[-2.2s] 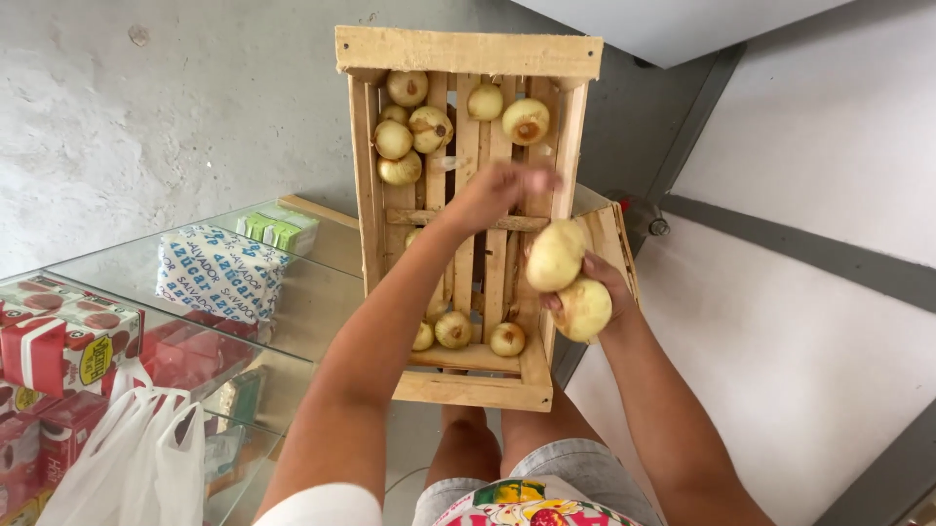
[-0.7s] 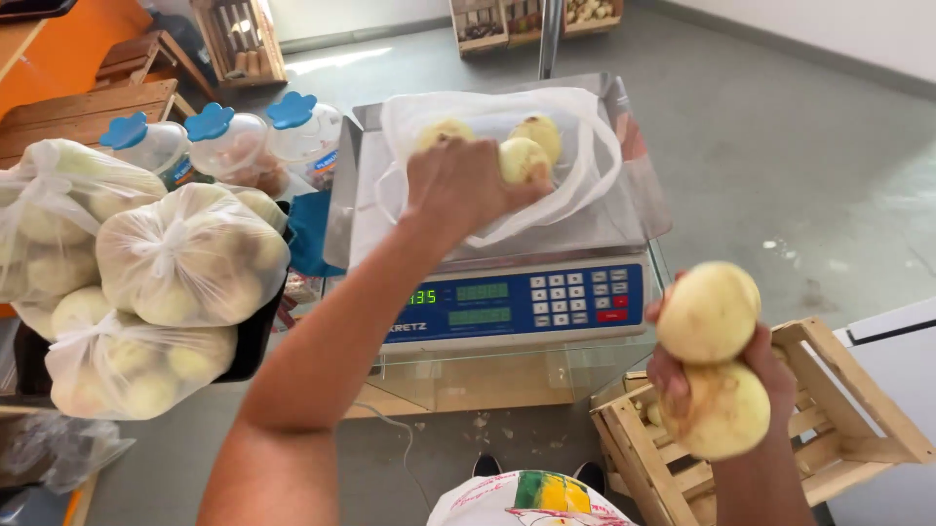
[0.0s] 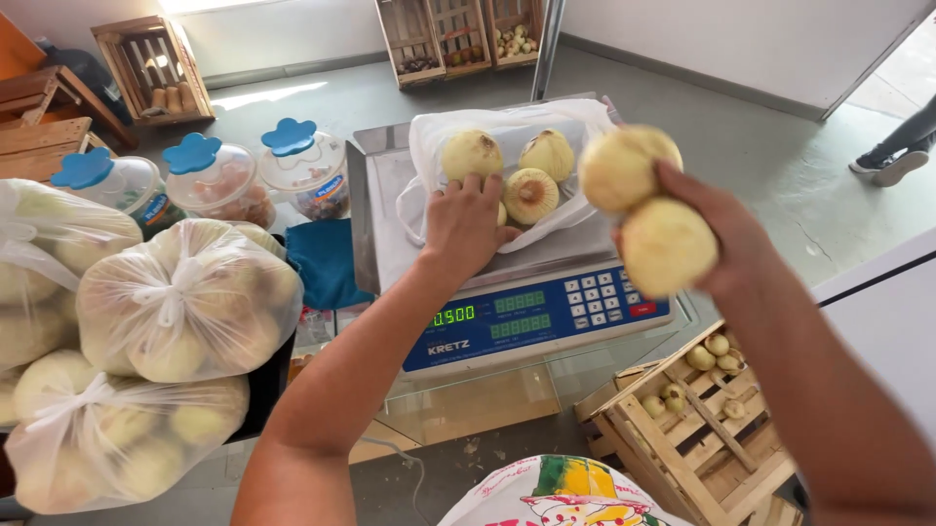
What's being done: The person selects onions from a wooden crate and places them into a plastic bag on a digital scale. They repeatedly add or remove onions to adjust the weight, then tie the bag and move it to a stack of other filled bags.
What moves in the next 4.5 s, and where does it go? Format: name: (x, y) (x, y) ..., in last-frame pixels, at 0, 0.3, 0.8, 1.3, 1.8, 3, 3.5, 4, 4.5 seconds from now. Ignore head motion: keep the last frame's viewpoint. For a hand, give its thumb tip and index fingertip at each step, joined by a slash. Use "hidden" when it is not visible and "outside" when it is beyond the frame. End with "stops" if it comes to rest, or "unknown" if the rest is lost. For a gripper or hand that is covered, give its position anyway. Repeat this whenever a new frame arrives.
large peeled onion: (629, 168) (518, 119) (507, 177) stops
large peeled onion: (667, 248) (575, 154) (546, 175) (552, 142) (520, 113) (501, 131) stops
left hand: (526, 229)/(492, 187) (526, 206)/(492, 181) (523, 240)/(524, 208) (459, 127)/(454, 118) (488, 75)/(484, 91) (433, 145)/(446, 105) (509, 170)/(497, 89) (767, 385)/(792, 365) (681, 400)/(684, 393)
right hand: (659, 164)/(627, 179) (502, 126)/(531, 106) (480, 178)/(516, 155) (500, 137)/(523, 141) (515, 73)/(522, 83) (578, 150)/(590, 146) (677, 149)/(689, 131) (800, 408)/(804, 400) (672, 406)/(683, 388)

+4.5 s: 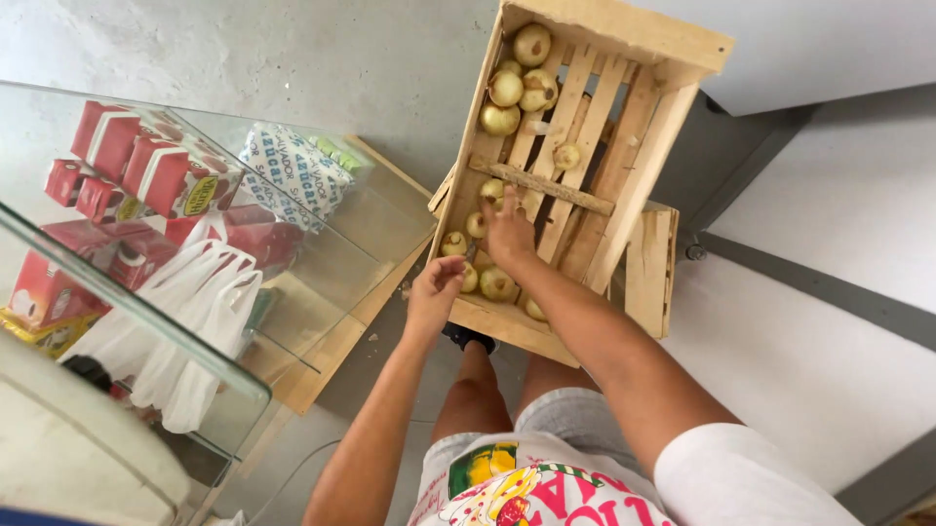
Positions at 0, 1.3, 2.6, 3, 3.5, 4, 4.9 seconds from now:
handful of small onions: (480, 263) (486, 235) (282, 410) outside hidden outside outside
small yellow onion: (567, 155) (558, 132) hidden hidden hidden hidden hidden
left hand: (458, 276)/(461, 256) (492, 225)/(500, 204) outside outside outside outside outside
right hand: (480, 242)/(484, 204) (551, 149)/(559, 129) (354, 411)/(319, 368) outside outside outside unknown

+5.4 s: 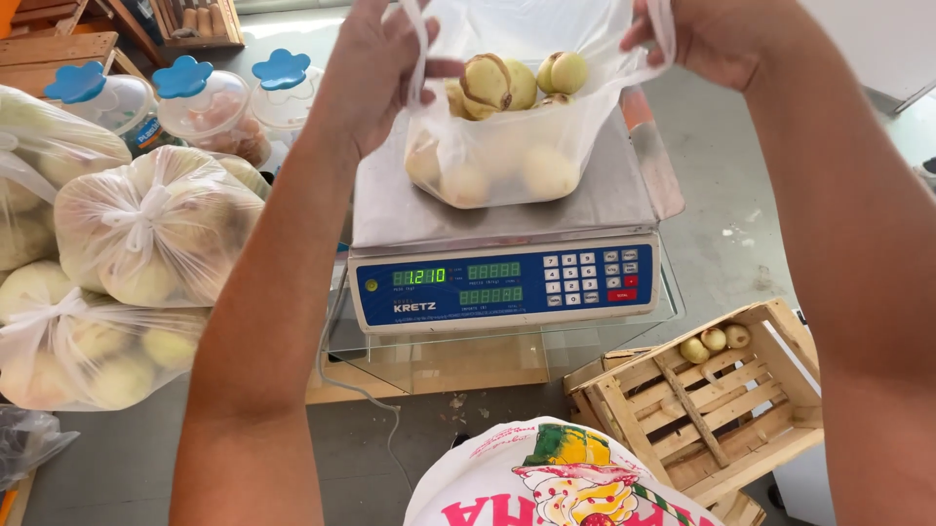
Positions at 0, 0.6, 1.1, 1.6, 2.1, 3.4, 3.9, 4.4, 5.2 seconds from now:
white plastic bag: (500, 117) (501, 127) (495, 133) (495, 133) (495, 133) (495, 133) (495, 133) (482, 131) (494, 136)
pair of onions, one large and spotted: hidden hidden hidden hidden hidden (638, 422) (799, 261) (477, 45) (523, 112)
left hand: (421, 22)/outside (455, 55)/(466, 36) (249, 169)/(231, 140) (220, 280)/(231, 314) (631, 304)/(640, 310) (670, 388)/(698, 386) (453, 49)/outside outside (464, 15)/(454, 42)
right hand: (635, 11)/(637, 12) outside/(640, 4) (820, 134)/(789, 129) (801, 232)/(801, 255) (839, 371)/(841, 378) (640, 399)/(633, 417) (855, 288)/(759, 236) outside/(465, 47) (525, 121)/(537, 50)

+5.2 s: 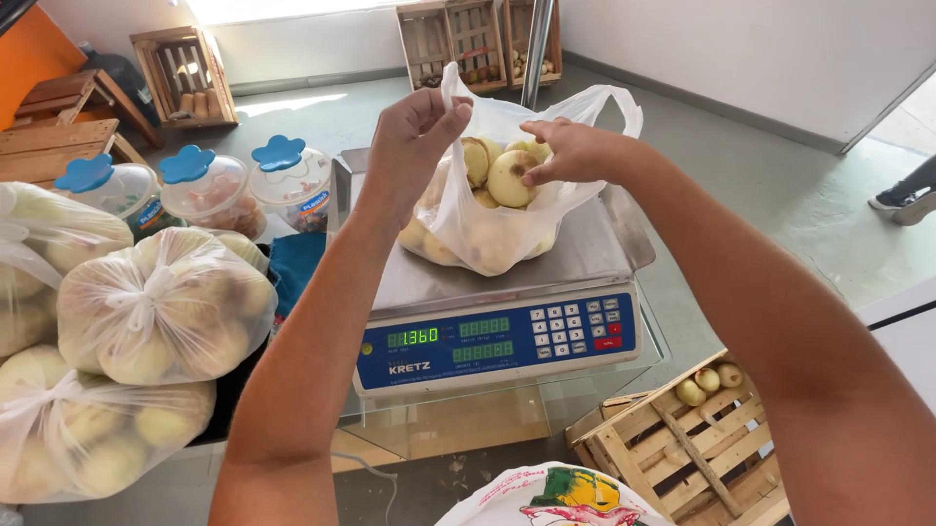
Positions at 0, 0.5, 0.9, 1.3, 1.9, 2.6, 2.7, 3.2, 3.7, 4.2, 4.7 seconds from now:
white plastic bag: (490, 197) (486, 188) (486, 188) (486, 188) (486, 188) (486, 188) (486, 188) (486, 188) (486, 188) (493, 186) (479, 180)
small yellow onion: hidden hidden hidden hidden (691, 502) (670, 477) (667, 474) (622, 440) (752, 359) (535, 92) hidden
small yellow onion: (622, 429) (622, 429) (622, 429) (622, 429) (622, 429) (622, 429) (622, 429) (609, 429) (750, 358) (510, 143) hidden
left hand: (464, 104)/(456, 125) (330, 239)/(311, 207) (213, 427)/(215, 428) (284, 387)/(296, 388) (659, 403)/(675, 410) (648, 422)/(656, 425) (636, 426)/(641, 428) (597, 447)/(598, 443) (585, 352)/(588, 354) (480, 49)/(475, 70) (490, 12)/(489, 43)
right hand: (519, 184)/(523, 124) (639, 223)/(646, 181) (750, 331)/(757, 309) (786, 355)/(787, 354) (748, 462)/(746, 461) (651, 506)/(666, 496) (647, 483)/(659, 467) (611, 430)/(604, 423) (749, 366)/(753, 354) (511, 109)/(521, 75) (448, 141)/(434, 136)

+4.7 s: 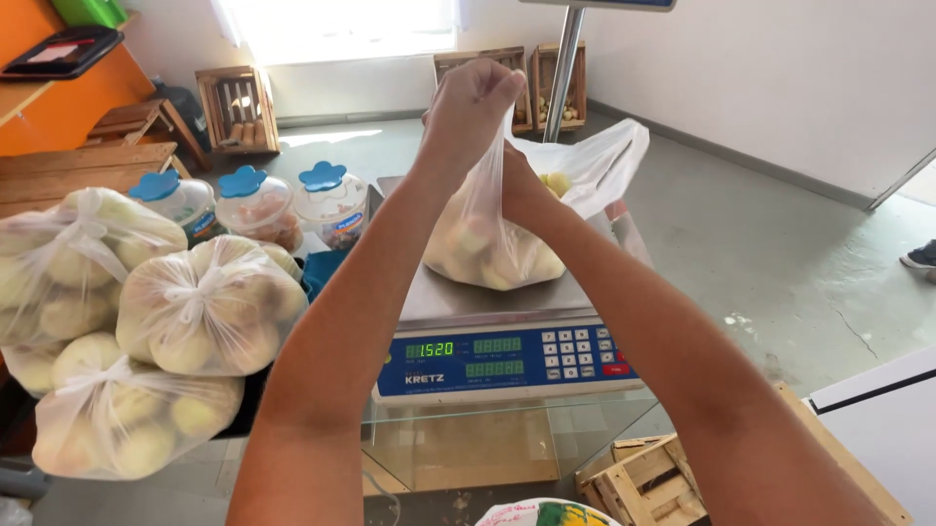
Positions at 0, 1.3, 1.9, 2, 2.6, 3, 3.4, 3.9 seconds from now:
white plastic bag: (500, 216) hidden hidden hidden (576, 181) (493, 212) (481, 216) (485, 216)
pair of yellow onions: (704, 440) (704, 440) (705, 440) (713, 449) (793, 356) (512, 147) (483, 156) (483, 190)
left hand: (519, 73)/(517, 99) (782, 461)/(784, 466) (755, 433)/(757, 441) (762, 425)/(763, 434) (653, 308)/(649, 311) (480, 73)/(482, 100) (491, 80)/(484, 104) (494, 91)/(471, 114)
right hand: (474, 180)/(461, 175) (748, 481)/(741, 448) (727, 437)/(727, 428) (711, 445)/(732, 440) (817, 370)/(776, 343) (523, 133)/(507, 133) (463, 175)/(478, 142) (521, 195)/(499, 172)

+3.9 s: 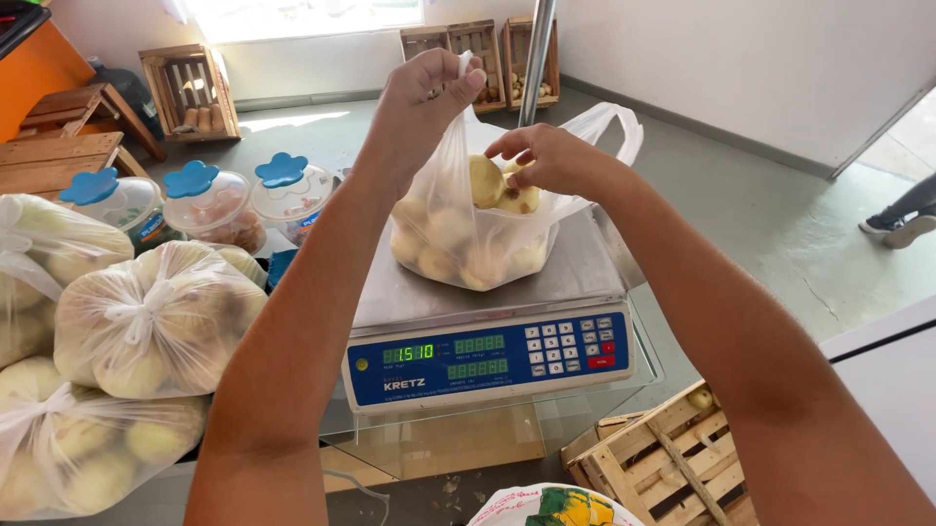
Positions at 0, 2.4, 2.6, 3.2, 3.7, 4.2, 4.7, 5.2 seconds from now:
white plastic bag: (475, 212) hidden hidden (538, 179) (442, 196) (453, 200) (464, 204) (455, 211)
small brownish onion: hidden (702, 394) (696, 370) (645, 176) (485, 162) (485, 162) hidden hidden
round yellow onion: hidden (723, 391) (707, 438) (717, 161) (493, 121) (467, 142) (473, 154) (473, 154)
right hand: (511, 184)/(485, 160) (725, 380)/(739, 383) (709, 424)/(722, 434) (764, 152)/(691, 170) (486, 107)/(491, 118) (464, 124)/(476, 150) (489, 143)/(494, 152) (583, 113)/(581, 94)

